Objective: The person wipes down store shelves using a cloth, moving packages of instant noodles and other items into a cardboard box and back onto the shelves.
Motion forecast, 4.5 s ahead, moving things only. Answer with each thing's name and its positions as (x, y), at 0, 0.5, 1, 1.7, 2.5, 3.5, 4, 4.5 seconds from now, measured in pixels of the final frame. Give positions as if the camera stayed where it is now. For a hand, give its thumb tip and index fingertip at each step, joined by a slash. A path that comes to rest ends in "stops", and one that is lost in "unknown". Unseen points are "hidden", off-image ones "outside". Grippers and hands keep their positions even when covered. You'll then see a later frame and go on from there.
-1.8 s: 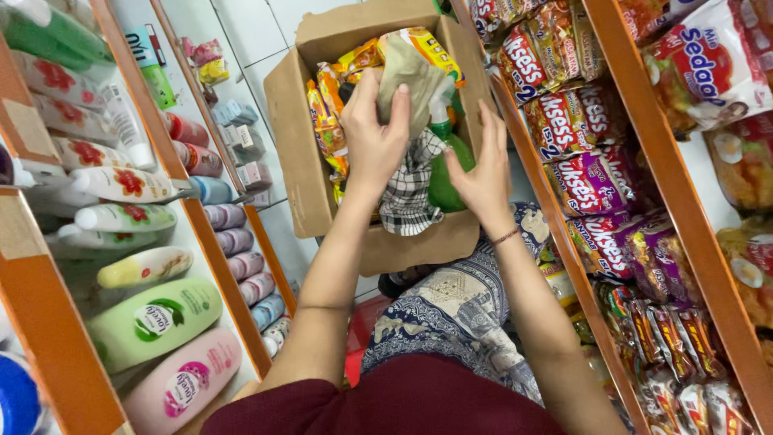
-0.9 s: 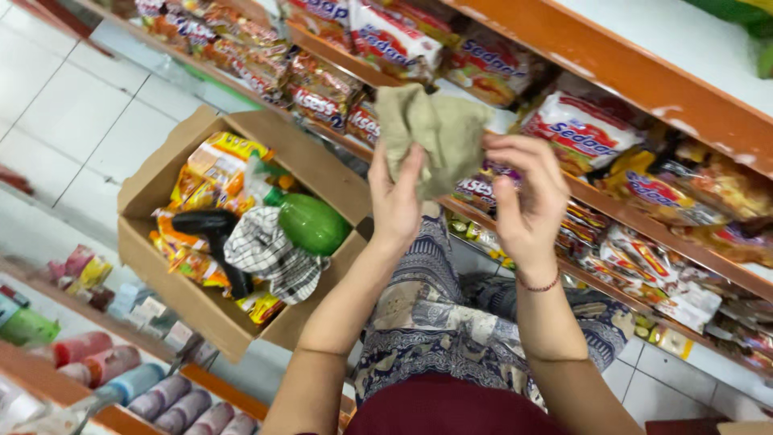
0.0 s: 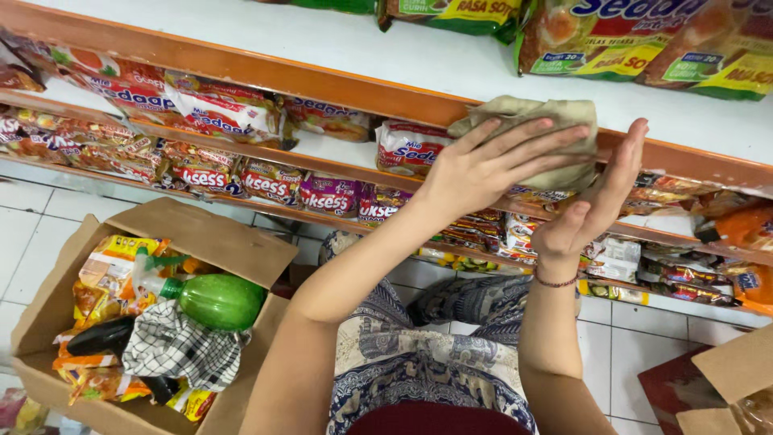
olive green cloth: (531, 141) (393, 110) (685, 145) (461, 94) (645, 129) outside outside outside
left hand: (519, 151)/(574, 143) (409, 131)/(454, 121) (636, 167)/(724, 161) (475, 133)/(514, 106) (608, 181)/(671, 160) (741, 226)/outside outside (758, 256)/outside
right hand: (584, 200)/(631, 134) (626, 227)/(651, 174) (677, 250)/(709, 208) (623, 203)/(657, 178) (676, 233)/(726, 213) outside outside outside

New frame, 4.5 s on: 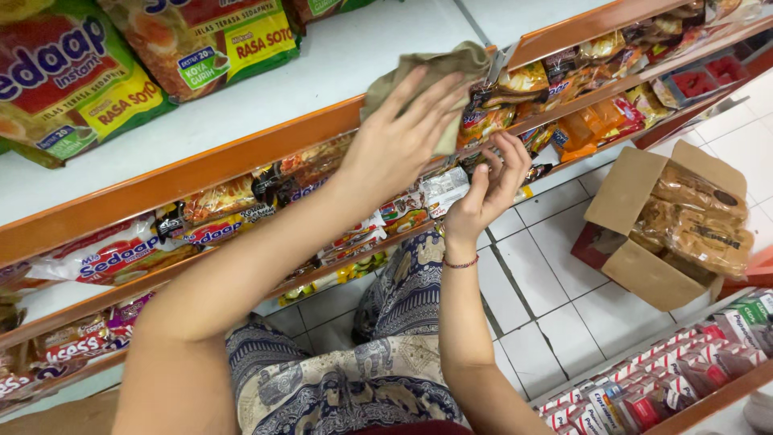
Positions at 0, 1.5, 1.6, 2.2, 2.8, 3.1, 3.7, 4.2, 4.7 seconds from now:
olive green cloth: (425, 94) (379, 102) (381, 112) (444, 110) (557, 118) (391, 109) (432, 83) (165, 183) (211, 190)
left hand: (435, 155)/(457, 92) (384, 135)/(414, 90) (400, 151)/(427, 112) (477, 125)/(490, 79) (590, 141)/(629, 108) (393, 155)/(435, 116) (434, 141)/(461, 103) (197, 211)/(221, 177) (233, 209)/(234, 170)
right hand: (484, 162)/(496, 137) (475, 104)/(476, 81) (482, 117)/(478, 102) (504, 139)/(518, 113) (546, 164)/(573, 144) (524, 161)/(538, 145) (485, 158)/(496, 141) (410, 151)/(408, 133) (284, 178)/(275, 163)

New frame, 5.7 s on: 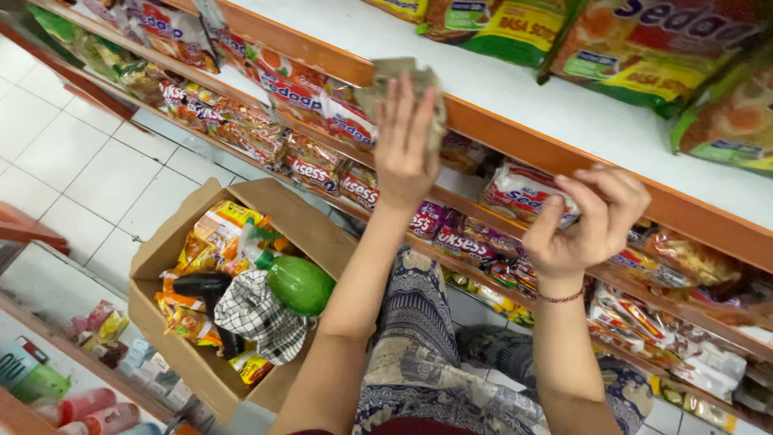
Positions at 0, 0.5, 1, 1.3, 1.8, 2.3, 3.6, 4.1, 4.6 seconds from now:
olive green cloth: (403, 103) (338, 85) (344, 89) (249, 28) (255, 38) (282, 67) (235, 51) (336, 96) (457, 126)
left hand: (432, 114)/(428, 83) (374, 98)/(335, 62) (377, 110)/(340, 67) (268, 40)/(234, 11) (278, 53)/(248, 17) (329, 96)/(314, 57) (241, 56)/(230, 25) (379, 117)/(362, 83) (505, 154)/(497, 112)
right hand: (557, 192)/(560, 180) (433, 148)/(425, 98) (409, 129)/(399, 82) (412, 129)/(400, 86) (407, 133)/(399, 80) (407, 156)/(395, 110) (405, 160)/(393, 111) (413, 165)/(389, 125) (624, 191)/(620, 178)

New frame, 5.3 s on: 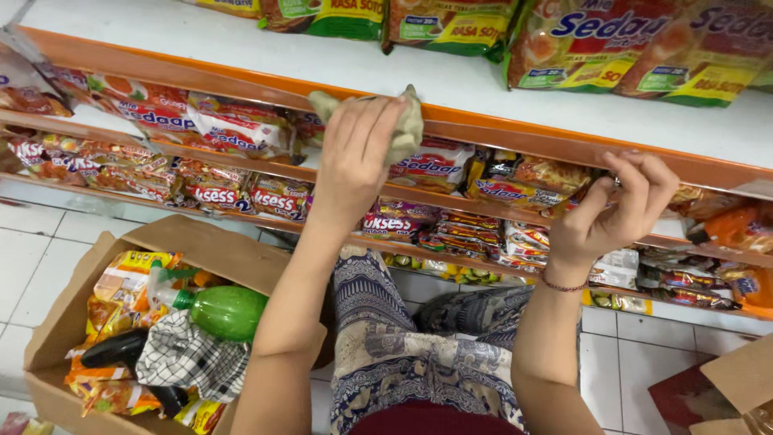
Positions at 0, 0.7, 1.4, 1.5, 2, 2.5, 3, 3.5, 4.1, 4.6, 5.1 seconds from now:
olive green cloth: (374, 123) (570, 169) (401, 122) (402, 128) (479, 156) (511, 168) (410, 139) (548, 175) (666, 204) (603, 254) (307, 262)
left hand: (405, 142)/(408, 106) (595, 198)/(623, 161) (432, 136)/(407, 100) (435, 141)/(413, 107) (534, 172)/(515, 136) (536, 189)/(541, 146) (438, 149)/(433, 120) (577, 187)/(593, 156) (708, 231)/(746, 195) (615, 286)/(604, 220) (287, 290)/(259, 260)
right hand: (609, 180)/(607, 155) (660, 210)/(667, 193) (548, 180)/(557, 149) (547, 183)/(554, 158) (543, 187)/(554, 166) (538, 187)/(557, 164) (555, 186)/(559, 159) (679, 233)/(699, 220) (716, 270)/(743, 255) (616, 275)/(615, 207) (311, 247)/(305, 237)

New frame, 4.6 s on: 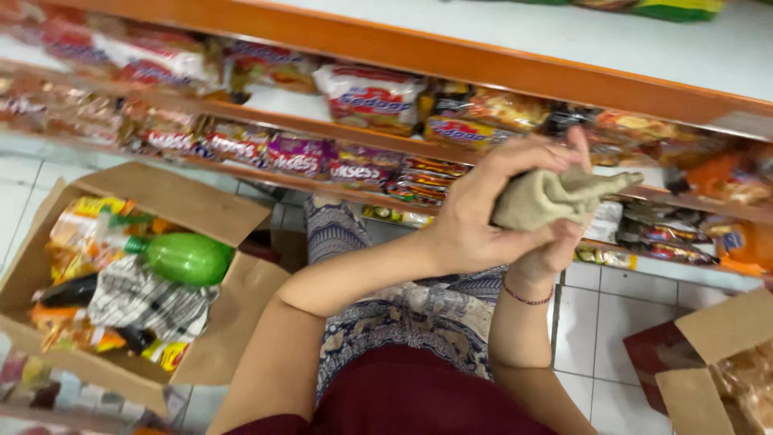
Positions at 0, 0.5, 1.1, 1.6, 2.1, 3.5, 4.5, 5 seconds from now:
olive green cloth: (553, 201) (253, 226) (198, 266) (173, 281) stops
black and white checkered cloth: (150, 298) (150, 298) (125, 324) (51, 355) (154, 270) (493, 64) (497, 87) (410, 78)
left hand: (566, 236)/(554, 162) (232, 257)/(198, 225) (114, 341)/(46, 344) (37, 388)/outside (135, 299)/(66, 303) (475, 102)/(518, 83) (523, 113)/(529, 72) (441, 118)/(443, 55)
right hand: (571, 225)/(575, 150) (260, 210)/(252, 200) (189, 243)/(185, 243) (168, 316)/(108, 289) (184, 278)/(174, 260) (549, 109)/(565, 63) (535, 102)/(555, 98) (546, 89)/(550, 98)

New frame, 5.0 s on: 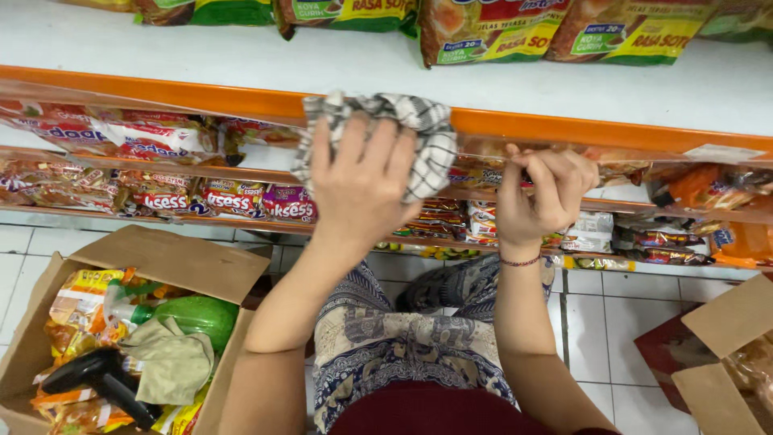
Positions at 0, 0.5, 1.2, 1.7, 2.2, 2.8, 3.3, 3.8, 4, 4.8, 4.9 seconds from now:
black and white checkered cloth: (379, 145) (586, 164) (565, 140) (725, 166) outside (476, 94) (487, 119) (376, 118) (368, 130) (1, 132) outside
left hand: (413, 182)/(407, 129) (619, 168)/(624, 138) (593, 151)/(616, 122) (768, 194)/outside outside (495, 148)/(513, 87) (508, 142)/(516, 115) (400, 137)/(428, 102) (394, 141)/(404, 115) (35, 149)/(18, 115) (27, 151)/outside
right hand: (512, 146)/(517, 157) (665, 209)/(691, 205) (707, 243)/(736, 236) (748, 259)/outside (752, 268)/outside (623, 151)/(646, 121) (592, 149)/(593, 146) (536, 146)/(531, 137) (459, 135)/(452, 130) (268, 143)/(250, 134) (236, 143)/(218, 135)

